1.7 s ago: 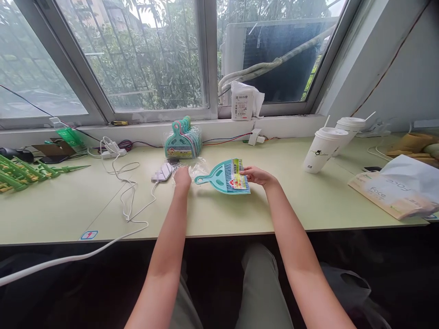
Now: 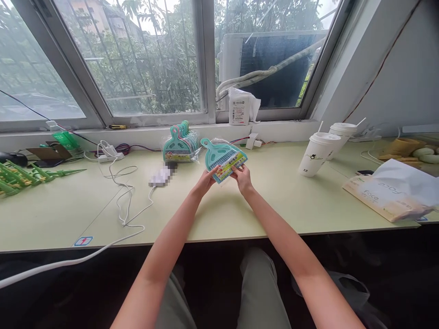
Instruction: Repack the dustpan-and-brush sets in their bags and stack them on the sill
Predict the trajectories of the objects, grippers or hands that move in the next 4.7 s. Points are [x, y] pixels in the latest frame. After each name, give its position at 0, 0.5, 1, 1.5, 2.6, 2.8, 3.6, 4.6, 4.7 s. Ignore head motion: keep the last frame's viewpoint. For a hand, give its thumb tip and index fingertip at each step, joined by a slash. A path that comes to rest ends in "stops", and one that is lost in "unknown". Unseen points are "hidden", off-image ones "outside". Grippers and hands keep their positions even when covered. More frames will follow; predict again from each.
teal dustpan-and-brush set: [224, 159] [223, 159] [226, 159] [221, 157] [212, 158] [214, 166] [228, 157] [219, 141] [219, 141]
clear plastic bag: [214, 149] [218, 150] [223, 153] [217, 152] [211, 157] [213, 165] [228, 157] [219, 140] [218, 141]
left hand: [219, 166]/[222, 164] [220, 171]/[218, 164] [222, 173]/[221, 164] [218, 169]/[217, 162] [205, 169]/[205, 165] [208, 174]/[209, 170] [214, 170]/[213, 167] [202, 172]/[206, 170] [202, 172]/[206, 171]
right hand: [230, 165]/[234, 163] [235, 164]/[236, 163] [240, 162]/[242, 165] [228, 166]/[231, 164] [234, 167]/[231, 160] [231, 166]/[231, 169] [236, 168]/[243, 164] [227, 148]/[231, 143] [227, 147]/[233, 142]

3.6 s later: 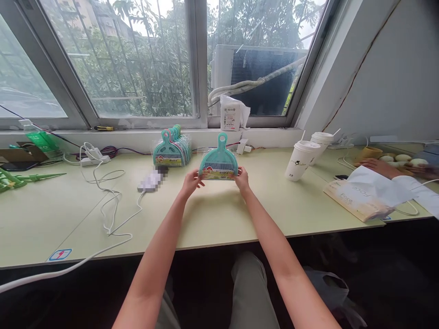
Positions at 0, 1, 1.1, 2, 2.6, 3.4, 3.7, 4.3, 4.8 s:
teal dustpan-and-brush set: [219, 163] [210, 146] stops
clear plastic bag: [219, 163] [210, 146] stops
teal dustpan: [167, 153] [167, 153] [167, 153] [167, 153] [165, 155] [203, 173] [204, 176] [205, 170] [210, 171]
teal brush with blue bristles: [167, 152] [167, 152] [167, 152] [167, 152] [164, 155] [203, 171] [203, 173] [204, 167] [209, 170]
colourful label card: [168, 161] [168, 161] [168, 161] [168, 161] [165, 163] [206, 181] [206, 182] [207, 175] [213, 181]
clear plastic bag: [167, 154] [167, 154] [167, 154] [167, 154] [165, 156] [205, 174] [205, 177] [206, 173] [210, 174]
left hand: [206, 175]/[205, 172] [193, 177]/[197, 175] [193, 177]/[197, 176] [194, 180]/[199, 179] [183, 177]/[187, 175] [189, 166]/[203, 171] [200, 175]/[200, 172] [196, 171]/[198, 168] [198, 170]/[201, 170]
right hand: [227, 174]/[233, 169] [218, 153]/[222, 149] [218, 152]/[224, 147] [216, 153]/[224, 153] [179, 163]/[183, 161] [221, 174]/[224, 179] [220, 176]/[221, 174] [217, 177]/[218, 180] [219, 178]/[224, 175]

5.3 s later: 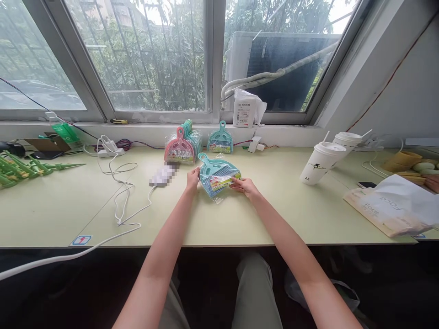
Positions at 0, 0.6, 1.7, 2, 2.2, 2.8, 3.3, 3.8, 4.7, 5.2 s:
teal dustpan: [218, 176] [225, 177] [229, 180] [232, 188] [232, 184] [224, 182] [224, 184] [223, 184] [245, 192] [245, 190]
teal brush with blue bristles: [217, 174] [224, 176] [228, 181] [229, 186] [228, 182] [248, 177] [257, 186] [259, 189] [245, 192] [245, 190]
colourful label card: [222, 183] [229, 178] [291, 175] stops
clear plastic bag: [216, 178] [190, 160] [189, 173] stops
left hand: [203, 165]/[205, 172] [177, 166]/[180, 164] [218, 173]/[219, 173] [223, 175]/[226, 174] [222, 173]/[225, 171] [212, 175]/[214, 171] [208, 177]/[209, 178] [207, 175]/[207, 180] [221, 186]/[229, 183] [222, 188]/[227, 189]
right hand: [231, 178]/[232, 180] [234, 175]/[236, 174] [253, 168]/[249, 172] [232, 174]/[233, 172] [231, 174]/[232, 176] [255, 163]/[250, 168] [257, 177]/[260, 180] [256, 181]/[260, 182] [234, 187]/[234, 185] [234, 187]/[234, 187]

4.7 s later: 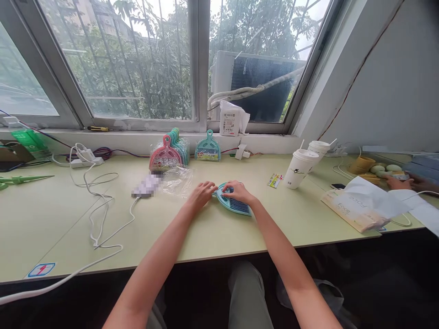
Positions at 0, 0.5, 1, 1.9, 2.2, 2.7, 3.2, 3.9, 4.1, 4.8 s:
teal dustpan: [234, 199] [234, 198] [226, 190] [205, 182] [204, 181] [200, 181] [207, 182] [207, 177] [207, 176] [208, 188]
teal brush with blue bristles: [234, 199] [234, 198] [225, 191] [205, 182] [204, 181] [200, 181] [207, 182] [204, 176] [205, 175] [205, 188]
colourful label card: [275, 181] [275, 181] [275, 181] [231, 182] [235, 183] [237, 185] [235, 172] [213, 180] [213, 179] [214, 187]
left hand: [210, 194]/[217, 191] [211, 196]/[216, 198] [222, 187]/[219, 179] [201, 183]/[196, 177] [200, 183]/[195, 177] [195, 181]/[191, 175] [204, 181]/[199, 177] [205, 184]/[199, 174] [207, 185]/[201, 174] [175, 188]/[180, 188]
right hand: [223, 194]/[223, 193] [223, 195]/[223, 195] [222, 180]/[222, 180] [229, 189]/[227, 183] [248, 184]/[241, 181] [246, 181]/[243, 179] [235, 173]/[234, 170] [207, 188]/[206, 177] [215, 182]/[222, 173] [218, 189]/[218, 184]

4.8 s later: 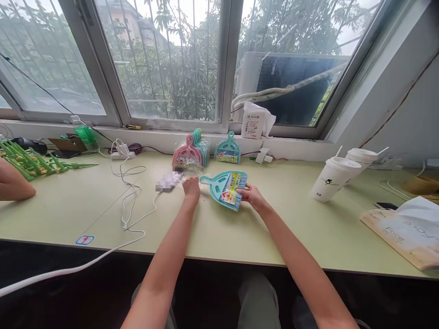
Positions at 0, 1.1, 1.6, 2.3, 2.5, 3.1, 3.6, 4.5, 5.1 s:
teal dustpan: [226, 188] [235, 173] [238, 170] [238, 172] [237, 175] stops
teal brush with blue bristles: [224, 187] [233, 172] [237, 169] [237, 171] [236, 174] stops
colourful label card: [233, 187] [236, 178] [240, 177] stops
clear plastic bag: [190, 175] [216, 162] [223, 155] [204, 158] [202, 160] [218, 159] [221, 154] [219, 156] [226, 159]
left hand: [194, 184]/[199, 185] [224, 173]/[224, 173] [231, 179]/[229, 172] [205, 167]/[198, 160] [210, 168]/[202, 159] [227, 178]/[225, 167] [226, 178]/[222, 164] [225, 179]/[222, 166] [230, 181]/[223, 165]
right hand: [237, 190]/[237, 185] [241, 182]/[244, 179] [245, 179]/[245, 177] [244, 180]/[245, 178] [244, 181]/[244, 179] [241, 181]/[242, 178] [241, 180]/[247, 173] [240, 180]/[240, 176] [242, 179]/[245, 177]

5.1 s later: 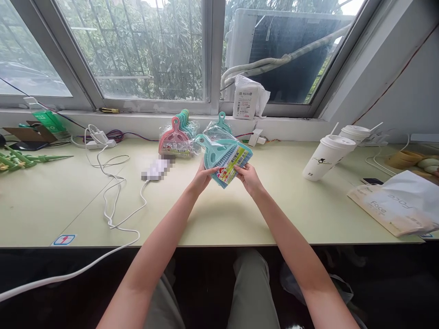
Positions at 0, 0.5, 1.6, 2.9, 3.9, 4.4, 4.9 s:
teal dustpan: [225, 159] [230, 156] [233, 159] [229, 157] [215, 163] [223, 165] [224, 167]
teal brush with blue bristles: [224, 157] [229, 155] [232, 158] [229, 155] [214, 160] [222, 163] [224, 164]
colourful label card: [232, 165] [234, 167] [237, 173] [234, 166] [218, 170] [227, 174] [225, 174]
clear plastic bag: [214, 143] [219, 146] [227, 148] [227, 152] [212, 163] [223, 167] [224, 168]
left hand: [220, 167]/[213, 150] [226, 167]/[223, 155] [229, 177]/[224, 156] [227, 172]/[222, 159] [207, 171]/[209, 166] [218, 181]/[221, 175] [218, 176]/[209, 160]
right hand: [232, 165]/[237, 162] [235, 164]/[238, 162] [250, 160]/[249, 162] [233, 168]/[237, 163] [238, 167]/[234, 168] [246, 162]/[244, 164] [239, 170]/[240, 169]

